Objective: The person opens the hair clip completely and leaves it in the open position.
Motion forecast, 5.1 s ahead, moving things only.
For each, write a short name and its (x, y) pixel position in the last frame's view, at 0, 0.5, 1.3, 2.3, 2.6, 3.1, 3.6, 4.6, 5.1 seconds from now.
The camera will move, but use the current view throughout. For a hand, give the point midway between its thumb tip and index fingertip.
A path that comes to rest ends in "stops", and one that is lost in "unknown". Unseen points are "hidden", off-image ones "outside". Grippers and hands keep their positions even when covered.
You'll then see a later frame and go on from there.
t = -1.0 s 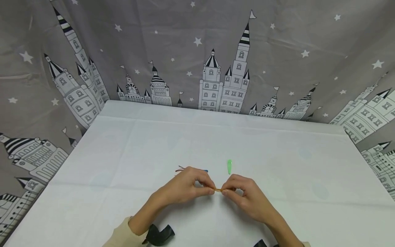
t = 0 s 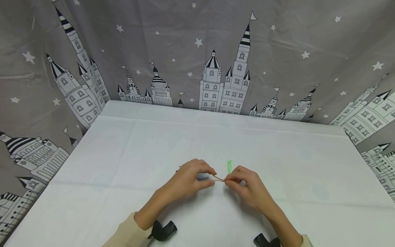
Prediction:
left hand: (208, 179) (208, 174) (207, 174) (207, 174) (207, 174) (207, 174) (208, 174) (219, 168) (221, 168)
right hand: (218, 183) (218, 175) (217, 174) (216, 175) (216, 174) (216, 174) (216, 174) (227, 166) (227, 162)

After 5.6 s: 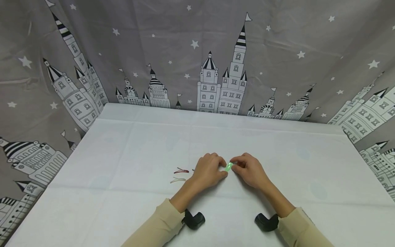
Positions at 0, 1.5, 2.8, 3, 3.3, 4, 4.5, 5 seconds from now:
green hair clip: (228, 167) (229, 169) (225, 168) (222, 170) (218, 175) (217, 187) stops
left hand: (219, 169) (216, 169) (212, 167) (209, 169) (207, 176) (207, 189) stops
right hand: (224, 164) (227, 170) (222, 170) (218, 172) (216, 176) (214, 189) stops

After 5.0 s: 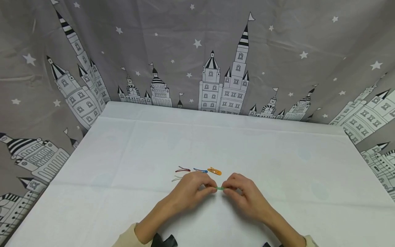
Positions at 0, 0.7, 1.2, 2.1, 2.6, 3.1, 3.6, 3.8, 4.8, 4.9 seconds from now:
left hand: (209, 191) (211, 193) (211, 195) (212, 185) (211, 183) stops
right hand: (215, 191) (217, 193) (217, 195) (220, 185) stops

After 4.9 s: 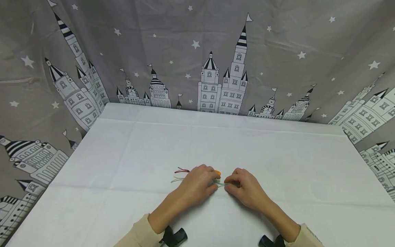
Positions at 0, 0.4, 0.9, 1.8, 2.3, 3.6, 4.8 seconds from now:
left hand: (211, 182) (209, 173) (204, 164) (206, 170) (206, 171) (212, 175) (211, 175)
right hand: (217, 185) (217, 181) (216, 173) (211, 174) (212, 174) (221, 174) (220, 176)

